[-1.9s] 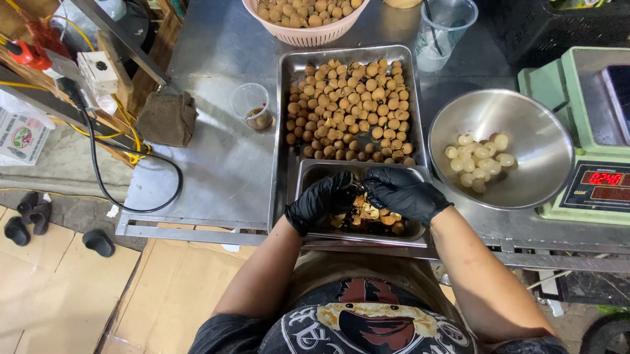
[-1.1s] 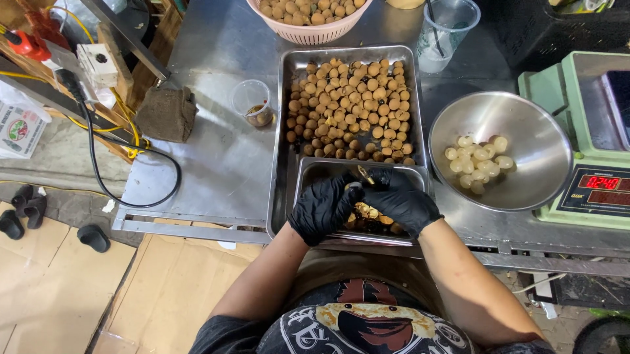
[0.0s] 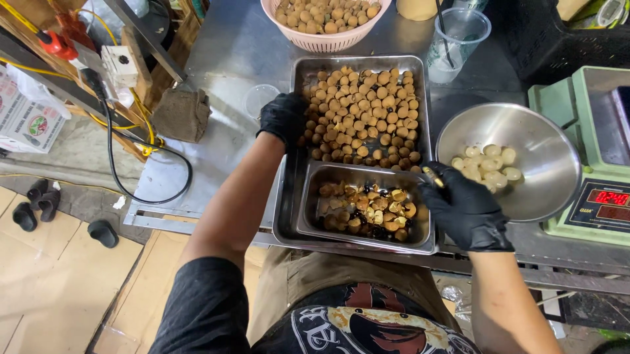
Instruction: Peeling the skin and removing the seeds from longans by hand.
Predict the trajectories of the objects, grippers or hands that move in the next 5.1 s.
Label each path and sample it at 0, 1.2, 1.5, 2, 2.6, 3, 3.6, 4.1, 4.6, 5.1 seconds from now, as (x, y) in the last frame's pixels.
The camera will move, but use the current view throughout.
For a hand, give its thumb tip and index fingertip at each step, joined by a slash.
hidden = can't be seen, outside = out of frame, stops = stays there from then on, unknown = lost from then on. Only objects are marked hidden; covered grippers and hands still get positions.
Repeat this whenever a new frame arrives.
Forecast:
small pitting tool with wooden handle: (434, 178) (384, 194) (384, 193) (469, 220) (408, 204) (384, 198) (394, 185) (386, 187) (378, 184) (372, 188)
longan: hidden (363, 173) (367, 181) (364, 179) (362, 189) (359, 186) (369, 199) (362, 178) (364, 178) (365, 183)
left hand: (301, 118)/(300, 110) (355, 180)/(361, 162) (353, 189)/(365, 169) (357, 187)/(365, 174) (350, 193)/(357, 181) (353, 192)/(359, 180) (360, 201)/(367, 195) (355, 186)/(363, 169) (361, 190)/(364, 172) (363, 188)/(367, 175)
right hand: (424, 186)/(428, 165) (390, 208)/(382, 174) (390, 207)/(378, 171) (391, 198)/(370, 171) (389, 194)/(379, 172) (390, 214)/(382, 176) (384, 192)/(381, 182) (396, 208)/(392, 190) (387, 201)/(385, 185) (385, 204)/(381, 186)

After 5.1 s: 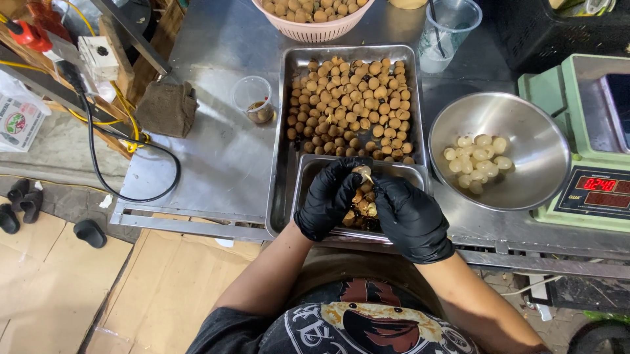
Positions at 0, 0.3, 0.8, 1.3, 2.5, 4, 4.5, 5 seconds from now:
small pitting tool with wooden handle: (369, 179) (365, 181) (366, 181) (369, 183) (368, 178) (400, 161) (395, 177) (407, 164)
left hand: (359, 179)/(364, 166) (348, 174)/(355, 161) (349, 178)/(355, 166) (354, 185)/(362, 163) (354, 170)/(358, 167) (362, 175)/(362, 160) (361, 186)/(364, 173) (371, 190)/(376, 172)
right hand: (382, 195)/(378, 177) (368, 205)/(363, 189) (375, 195)/(367, 176) (373, 197)/(368, 183) (379, 189)/(376, 192) (386, 169)/(388, 150) (370, 191)/(373, 178) (378, 181)/(385, 175)

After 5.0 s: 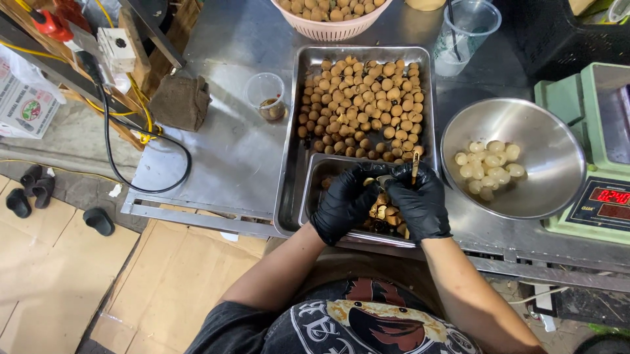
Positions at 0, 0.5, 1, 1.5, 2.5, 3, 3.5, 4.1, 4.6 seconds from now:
small pitting tool with wooden handle: (415, 166) (418, 162) (540, 136) (417, 166) (487, 224) (476, 220) (430, 198) (389, 178) (386, 179)
longan: hidden hidden hidden hidden (376, 167) (373, 165) (377, 181) (374, 167) (375, 173)
left hand: (378, 191)/(384, 173) (378, 187)/(382, 169) (338, 136)/(341, 123) (330, 111)/(331, 100) (368, 172)/(375, 157) (370, 174)/(376, 158) (373, 185)/(379, 173) (366, 183)/(371, 157) (372, 186)/(371, 164)
right hand: (385, 182)/(393, 177) (384, 178)/(393, 169) (497, 152)/(523, 131) (429, 175)/(425, 161) (398, 194)/(383, 154) (396, 190)/(382, 155) (410, 179)/(402, 163) (394, 194)/(389, 176) (388, 193)/(388, 179)

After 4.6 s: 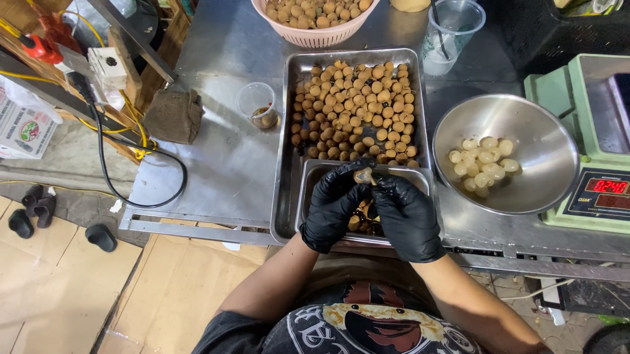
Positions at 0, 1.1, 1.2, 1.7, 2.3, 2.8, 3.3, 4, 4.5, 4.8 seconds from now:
small pitting tool with wooden handle: (373, 181) (362, 189) (363, 188) (363, 187) (365, 182) (383, 168) (391, 158) (381, 174) (480, 148) (416, 165)
longan: (362, 176) (349, 191) (353, 184) (357, 184) (358, 180) (363, 173) (368, 172) (369, 174) hidden hidden
left hand: (360, 189)/(359, 167) (345, 194)/(357, 180) (345, 188)/(356, 176) (360, 187)/(362, 169) (351, 169)/(362, 178) (360, 179)/(361, 164) (359, 179)/(363, 169) (357, 186)/(363, 177) (345, 177)/(351, 172) (328, 114)/(333, 108)
right hand: (376, 195)/(375, 181) (365, 207)/(364, 194) (372, 198)/(366, 178) (375, 193)/(366, 176) (371, 188)/(368, 194) (372, 177)/(372, 161) (377, 167)/(379, 157) (372, 184)/(371, 161) (463, 154)/(471, 136) (412, 177)/(414, 155)

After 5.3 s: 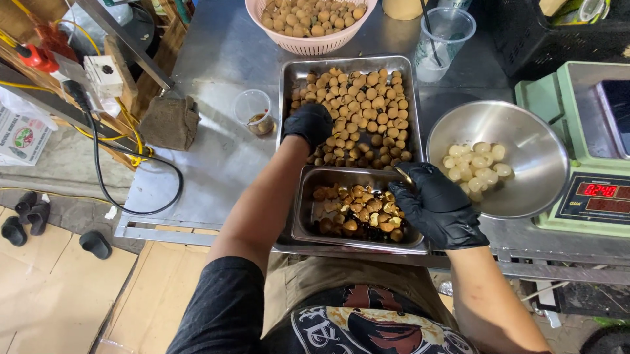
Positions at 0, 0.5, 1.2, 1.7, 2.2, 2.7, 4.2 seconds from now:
small pitting tool with wooden handle: (405, 176) (405, 178) (429, 173) (407, 182) (389, 189) (372, 188) (371, 187)
left hand: (327, 121)/(325, 122) (336, 132)/(330, 127) (318, 140)/(318, 139) (329, 144)/(329, 128) (350, 131)/(353, 118) (350, 178)/(356, 172) (348, 191)/(353, 170)
right hand: (398, 190)/(397, 166) (395, 192)/(399, 165) (418, 187)/(420, 164) (401, 196)/(400, 173) (396, 201)/(382, 185) (376, 200)/(365, 165) (383, 202)/(377, 186)

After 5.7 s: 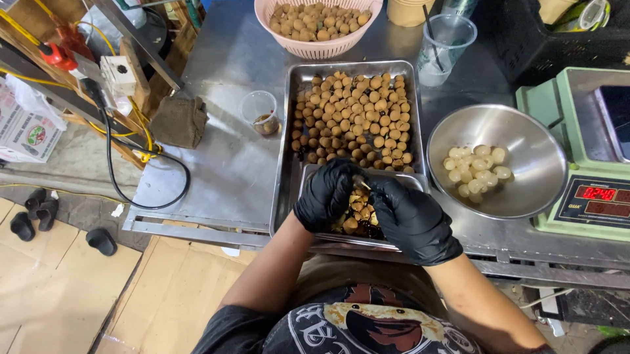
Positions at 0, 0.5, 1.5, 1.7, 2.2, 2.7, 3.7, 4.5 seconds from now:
left hand: (351, 178)/(357, 174) (357, 170)/(364, 168) (362, 170)/(360, 175) (357, 180)/(359, 168) (365, 175)/(364, 178) (361, 186)/(368, 173) (368, 192)/(365, 172) (360, 202)/(364, 182)
right hand: (379, 203)/(369, 181) (382, 198)/(376, 175) (377, 198)/(373, 181) (372, 200)/(365, 182) (381, 194)/(373, 185) (375, 191)/(367, 193) (380, 187)/(382, 173) (383, 193)/(376, 178)

